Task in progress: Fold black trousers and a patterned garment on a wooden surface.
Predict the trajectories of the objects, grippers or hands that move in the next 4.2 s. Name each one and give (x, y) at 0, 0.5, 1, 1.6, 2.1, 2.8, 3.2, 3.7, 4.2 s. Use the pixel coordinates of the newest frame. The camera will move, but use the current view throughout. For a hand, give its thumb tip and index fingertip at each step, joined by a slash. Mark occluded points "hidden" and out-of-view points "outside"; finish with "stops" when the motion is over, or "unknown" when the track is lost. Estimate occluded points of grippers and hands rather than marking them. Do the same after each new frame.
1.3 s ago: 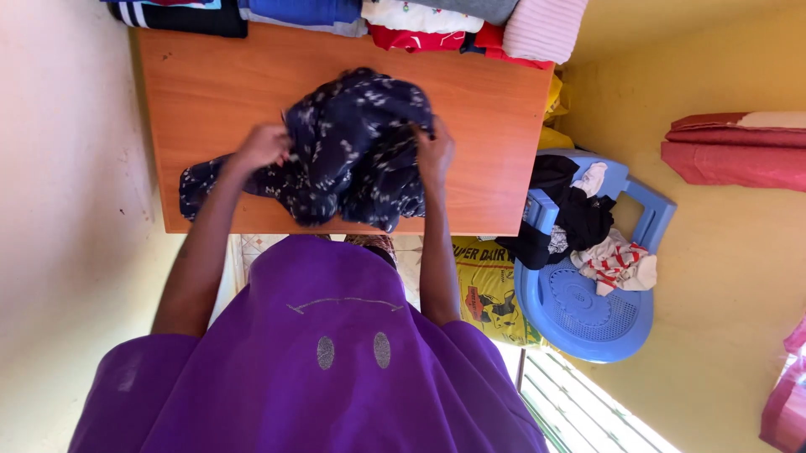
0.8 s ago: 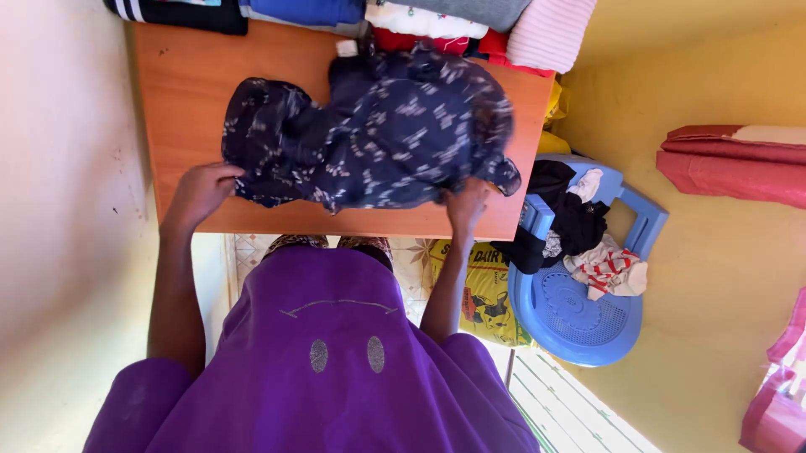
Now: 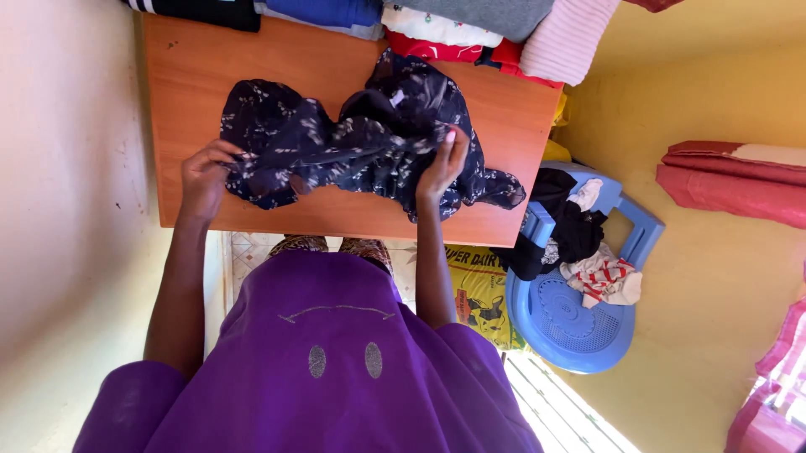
navy floral patterned garment: (365, 145) (388, 127) (304, 160) (353, 162) (350, 127) (334, 162) (333, 140) (324, 129) (323, 118)
left hand: (229, 173)/(232, 169) (344, 187)/(337, 155) (302, 171)/(314, 159) (253, 179)/(291, 169) (220, 152)/(192, 144) (226, 105)/(208, 91) (191, 91)/(176, 77) (162, 60)/(146, 42) (306, 139)/(294, 126)
right hand: (447, 129)/(443, 120) (323, 186)/(319, 150) (316, 169)/(326, 143) (536, 163)/(554, 166) (323, 184)/(337, 156) (358, 139)/(371, 122) (382, 107)/(389, 107) (392, 98)/(394, 89) (363, 138)/(388, 121)

